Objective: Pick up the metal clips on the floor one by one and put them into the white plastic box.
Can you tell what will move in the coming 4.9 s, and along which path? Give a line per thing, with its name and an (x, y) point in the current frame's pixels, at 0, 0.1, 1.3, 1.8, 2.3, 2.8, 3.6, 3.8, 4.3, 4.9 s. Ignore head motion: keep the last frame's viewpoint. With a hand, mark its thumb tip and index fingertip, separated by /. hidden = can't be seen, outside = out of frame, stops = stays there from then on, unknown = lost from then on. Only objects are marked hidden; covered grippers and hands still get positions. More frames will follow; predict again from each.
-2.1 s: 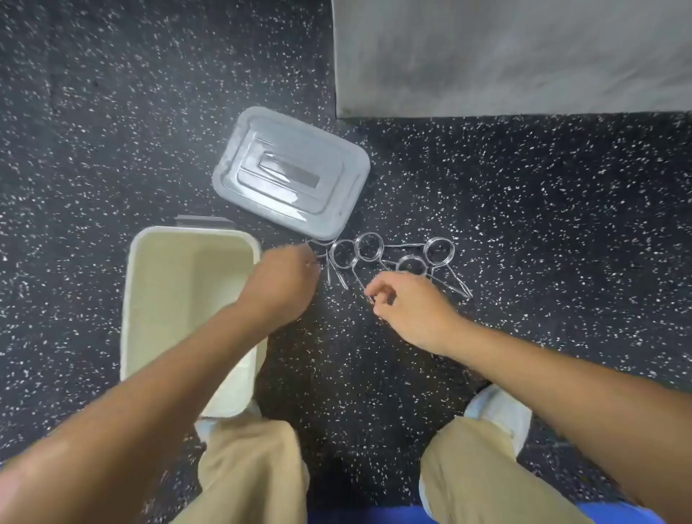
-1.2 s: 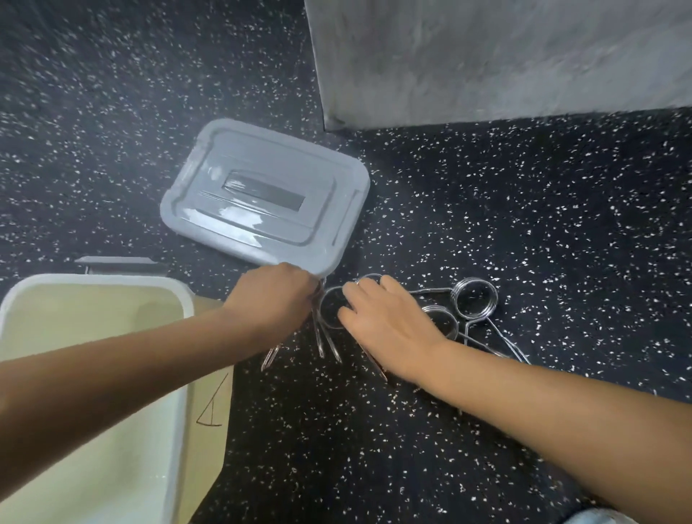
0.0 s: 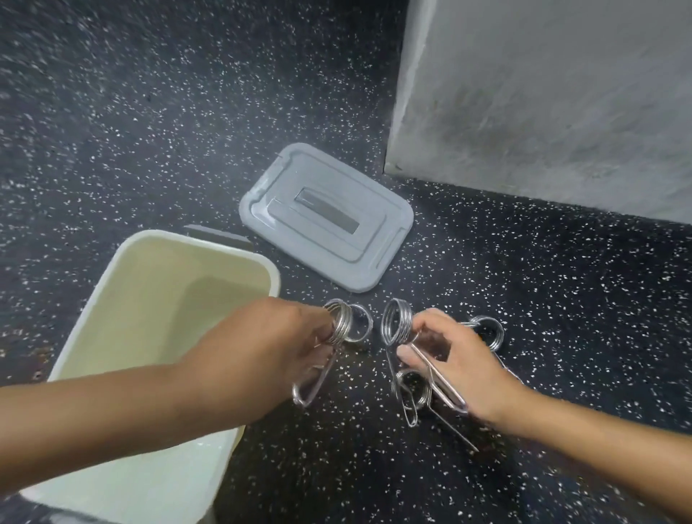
metal spring clip: (329, 344) (312, 342) (187, 409) (179, 436) stops
metal spring clip: (409, 348) (407, 332) (174, 314) (189, 323) (210, 329) (213, 328) stops
metal spring clip: (355, 324) (355, 324) (355, 324) (355, 324) (355, 324) (355, 324) (346, 320) (343, 320) (348, 314) (367, 304)
metal spring clip: (412, 325) (412, 325) (412, 325) (412, 325) (412, 325) (412, 325) (414, 336) (411, 336) (418, 334) (439, 316)
left hand: (332, 345)/(312, 352) (317, 343)/(298, 351) (177, 392)/(172, 394) (178, 377)/(127, 415) (186, 357)/(133, 401) (230, 329)/(207, 351) (338, 330)/(353, 327) (331, 331)/(347, 322) (341, 328)/(354, 316) (363, 298)/(356, 302)
right hand: (396, 351)/(398, 344) (394, 334)/(392, 329) (175, 320)/(169, 315) (207, 307)/(194, 315) (212, 318)/(207, 323) (259, 263)/(233, 273) (433, 337)/(418, 324) (428, 322)/(409, 322) (440, 328)/(425, 330) (457, 309)/(450, 312)

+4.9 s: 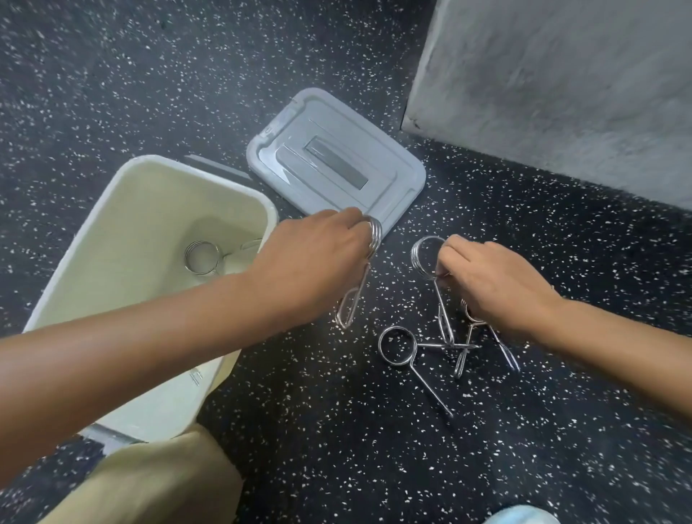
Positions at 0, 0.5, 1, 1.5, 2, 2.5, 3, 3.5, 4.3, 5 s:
metal spring clip: (364, 256) (231, 234) (151, 320) (185, 322) (180, 330) (175, 333) stops
metal spring clip: (436, 276) (366, 251) (305, 238) (309, 247) (239, 222) (176, 250) (201, 271) (183, 293) stops
left hand: (359, 246)/(352, 247) (249, 232)/(231, 227) (160, 294)/(134, 300) (178, 314)/(170, 310) (170, 316)/(155, 320) (130, 306)/(97, 330) (125, 291)/(94, 320) (122, 277)/(94, 307) (335, 286)/(298, 297) (373, 352)/(392, 346)
right hand: (456, 271)/(449, 275) (380, 253)/(380, 252) (315, 243)/(321, 233) (315, 251)/(324, 243) (252, 223)/(260, 213) (194, 230)/(177, 239) (212, 250)/(202, 256) (206, 246)/(188, 250) (426, 267)/(424, 265) (489, 321)/(475, 309)

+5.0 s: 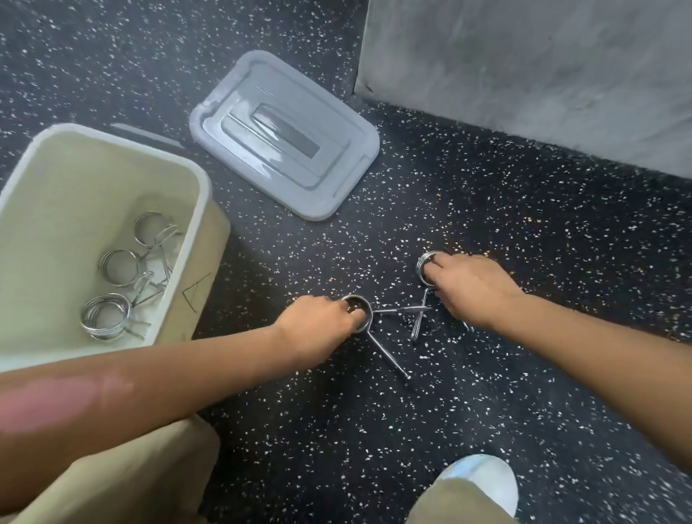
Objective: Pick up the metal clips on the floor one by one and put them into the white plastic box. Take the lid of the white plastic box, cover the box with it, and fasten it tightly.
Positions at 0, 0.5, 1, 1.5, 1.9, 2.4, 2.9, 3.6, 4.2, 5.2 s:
metal spring clip: (369, 323) (369, 320) (337, 292) (174, 218) (51, 255) (125, 313) (117, 308) (96, 309) (101, 312) (101, 312)
metal spring clip: (435, 284) (436, 280) (420, 261) (355, 215) (240, 203) (137, 174) (90, 210) (140, 261) (141, 251) (141, 251)
left hand: (330, 321)/(350, 315) (338, 319)/(351, 315) (315, 302)/(324, 301) (128, 262)/(138, 250) outside/(4, 279) (67, 316)/(82, 326) (38, 325)/(46, 326) (62, 335)/(42, 337) (25, 300)/(17, 313) (58, 265)/(65, 270)
right hand: (442, 284)/(430, 273) (456, 278)/(436, 272) (453, 265)/(437, 265) (373, 222)/(364, 217) (248, 209)/(252, 200) (135, 175)/(151, 167) (109, 197)/(105, 197) (142, 246)/(129, 249) (91, 127)/(100, 136) (288, 129)/(304, 111)

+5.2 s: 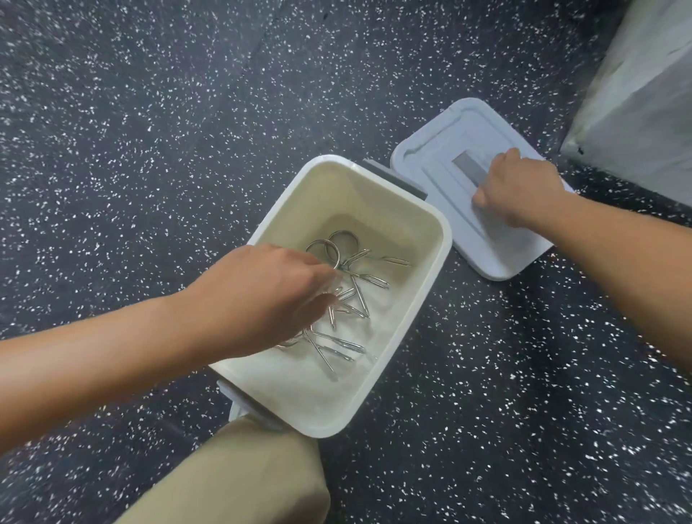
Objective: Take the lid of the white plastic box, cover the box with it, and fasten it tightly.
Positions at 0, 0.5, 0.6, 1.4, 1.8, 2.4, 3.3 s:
gray plastic box lid: (482, 187) (513, 166) (508, 180) (353, 283) (320, 294) (315, 289) (327, 287)
left hand: (338, 296)/(323, 294) (351, 275)/(320, 276) (345, 270)/(312, 280) (204, 193)/(175, 233) (201, 211)/(169, 248) (259, 404)/(289, 321) (237, 367)/(288, 333)
right hand: (491, 180)/(510, 164) (530, 171)/(555, 162) (532, 187)/(559, 177) (351, 271)/(354, 258) (320, 266)/(330, 260) (346, 249)/(346, 218) (369, 219)/(402, 187)

